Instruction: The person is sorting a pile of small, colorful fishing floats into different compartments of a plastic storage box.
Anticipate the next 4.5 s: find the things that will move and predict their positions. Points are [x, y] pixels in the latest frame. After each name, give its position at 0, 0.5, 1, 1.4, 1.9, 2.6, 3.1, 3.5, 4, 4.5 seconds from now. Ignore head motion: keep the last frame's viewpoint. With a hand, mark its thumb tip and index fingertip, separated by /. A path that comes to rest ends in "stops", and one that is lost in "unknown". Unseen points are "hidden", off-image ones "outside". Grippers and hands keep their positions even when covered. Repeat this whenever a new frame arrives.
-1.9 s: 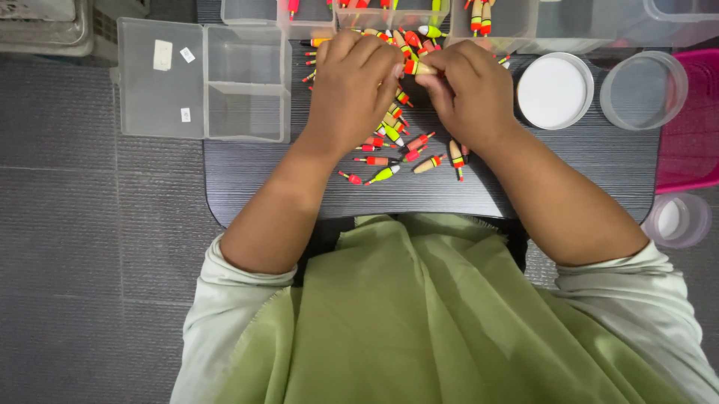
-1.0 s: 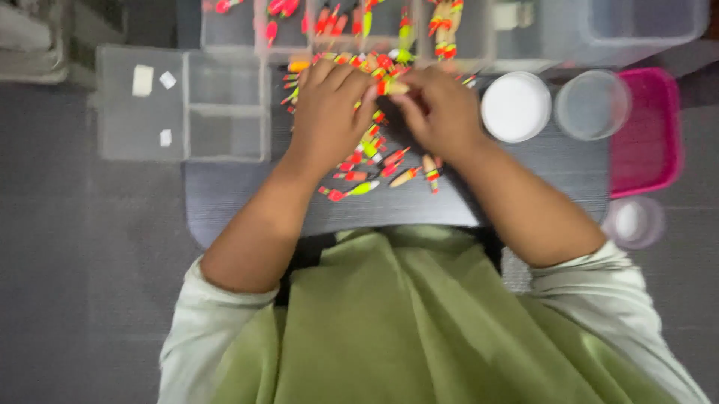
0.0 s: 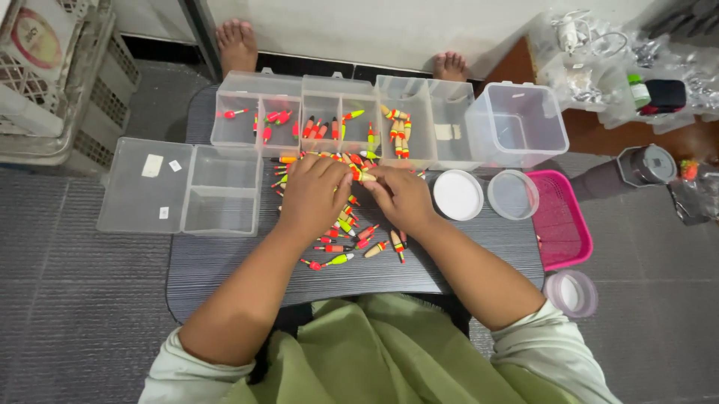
tan wooden float with orange and yellow bands: [363, 176] [364, 176] [400, 123] stops
left hand: [350, 177]/[348, 176] [349, 177]/[348, 174] [359, 245]/[407, 227] [362, 276]/[400, 237] [367, 297]/[392, 236] [346, 164]/[347, 152] [346, 166]/[344, 165] [349, 166]/[346, 164] stops
right hand: [368, 186]/[369, 173] [366, 187]/[368, 171] [405, 148]/[419, 122] [368, 162]/[367, 155] [361, 169]/[367, 166] [361, 173]/[366, 162] [359, 172]/[362, 161] [362, 174]/[364, 159] stops

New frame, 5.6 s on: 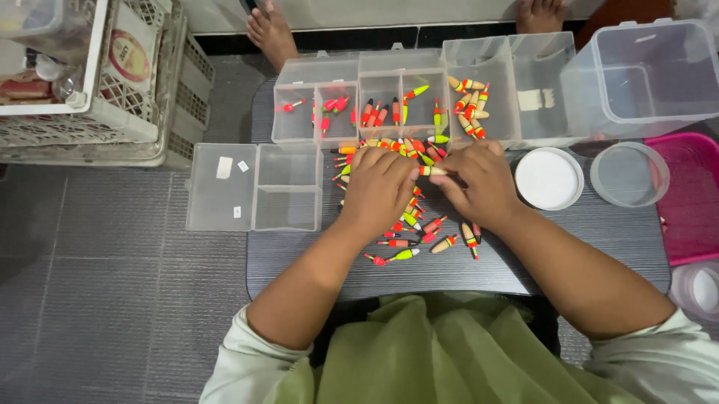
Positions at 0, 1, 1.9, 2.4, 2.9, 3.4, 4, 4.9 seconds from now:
neon yellow float with white end: hidden hidden [422, 170] [421, 172] [423, 174] [425, 175] [520, 99] [589, 86]
left hand: [416, 170]/[417, 169] [403, 163]/[414, 143] [410, 168]/[413, 164] [414, 171]/[415, 169] [414, 174]/[416, 170] [417, 175]/[416, 170] [410, 167]/[409, 138] [409, 169]/[414, 147]
right hand: [431, 178]/[436, 162] [429, 170]/[429, 154] [428, 172]/[431, 161] [427, 178]/[431, 163] [426, 181]/[433, 164] [427, 181]/[434, 167] [515, 113]/[529, 109] [472, 151]/[474, 148]

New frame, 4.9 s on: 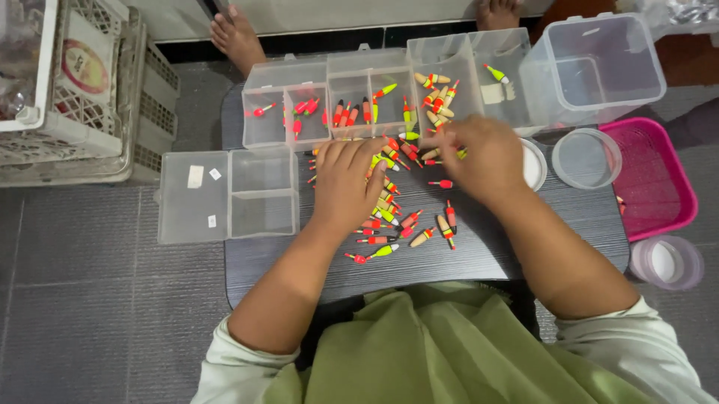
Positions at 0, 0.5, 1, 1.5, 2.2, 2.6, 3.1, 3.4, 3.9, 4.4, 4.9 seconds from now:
salmon and red float with black end: hidden hidden hidden [408, 161] [405, 165] [397, 181] [398, 175] [401, 174] stops
left hand: [383, 163]/[387, 141] [385, 168]/[391, 146] [384, 173]/[389, 154] [385, 172]/[392, 160] [390, 169]/[392, 153] [398, 176]/[390, 178] [404, 181]/[398, 168] [399, 174]/[395, 169] [395, 174]/[396, 168] [394, 174]/[394, 167] [392, 171]/[392, 161]
right hand: [444, 141]/[446, 138] [491, 84]/[502, 85] [578, 67]/[583, 54] [415, 175]/[422, 162] [413, 175]/[419, 164] [405, 185]/[409, 176] [415, 180]/[411, 176] [417, 179]/[414, 177] [417, 178]/[412, 174] [419, 177]/[413, 174] [421, 174]/[418, 173]

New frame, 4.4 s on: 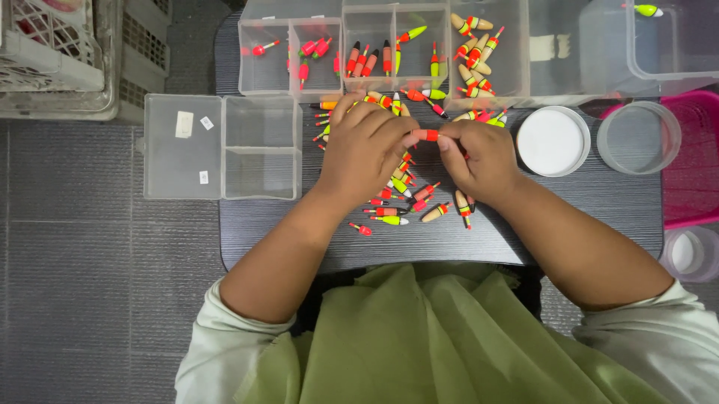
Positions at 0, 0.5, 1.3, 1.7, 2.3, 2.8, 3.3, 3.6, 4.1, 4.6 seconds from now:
salmon and red float with black end: [426, 135] [428, 131] [366, 55] hidden hidden hidden hidden hidden hidden hidden
tan wooden float with orange and yellow bands: hidden hidden [408, 118] [408, 118] [416, 118] [416, 135] stops
left hand: [416, 137]/[416, 127] [414, 133]/[414, 120] [339, 84]/[365, 109] [359, 92]/[378, 84] [405, 124]/[416, 106] [414, 135]/[411, 126] [422, 143]/[425, 119] [416, 137]/[417, 123] stops
right hand: [444, 140]/[437, 134] [447, 136]/[442, 133] [430, 141]/[426, 129] [418, 148]/[426, 135] [424, 137]/[434, 120] [428, 141]/[430, 132] stops

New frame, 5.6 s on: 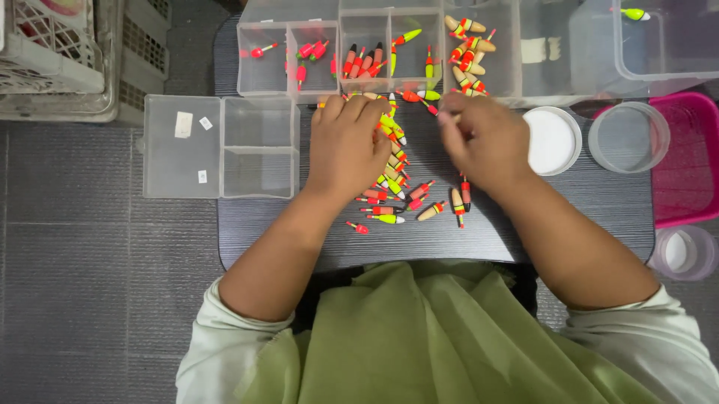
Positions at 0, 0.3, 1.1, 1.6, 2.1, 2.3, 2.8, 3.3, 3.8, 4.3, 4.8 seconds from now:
neon yellow float with white end: hidden [407, 127] [414, 125] [419, 130] [419, 130] [420, 130] [420, 130] [418, 129] [513, 81] [642, 18] [642, 18]
slim red and black float: hidden hidden hidden hidden hidden hidden hidden hidden [468, 156] [469, 159] [417, 149]
left hand: [381, 131]/[389, 109] [392, 138]/[393, 118] [398, 129]/[400, 120] [405, 128]/[405, 124] [405, 130]/[404, 122] [406, 130]/[405, 123] [405, 130]/[408, 121] [404, 129]/[406, 117] [386, 120]/[397, 95] [390, 121]/[403, 107] [417, 147]/[410, 143]
right hand: [439, 117]/[461, 135] [415, 144]/[415, 121] [424, 132]/[425, 118] [425, 133]/[432, 124] [421, 137]/[427, 121] [423, 138]/[429, 127] [422, 137]/[428, 118] [425, 136]/[425, 119] [642, 25]/outside [467, 145]/[464, 137] [420, 151]/[420, 139]

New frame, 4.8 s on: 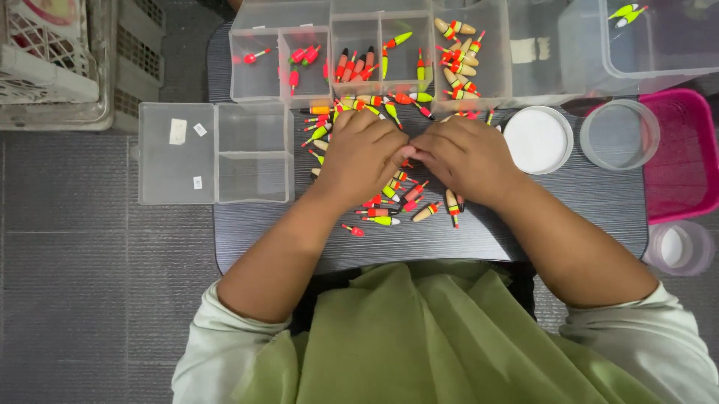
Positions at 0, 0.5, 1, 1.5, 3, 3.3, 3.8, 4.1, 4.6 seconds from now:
slim red and black float: [411, 150] [412, 141] [412, 142] [411, 142] [247, 127] stops
neon yellow float with white end: hidden hidden hidden hidden [394, 132] [409, 142] stops
left hand: [412, 148]/[405, 145] [410, 143]/[410, 134] [413, 143]/[413, 135] [416, 146]/[413, 134] [384, 133]/[381, 114] [402, 138]/[400, 135] [407, 143]/[405, 127] [408, 142]/[410, 126] [410, 144]/[411, 125]

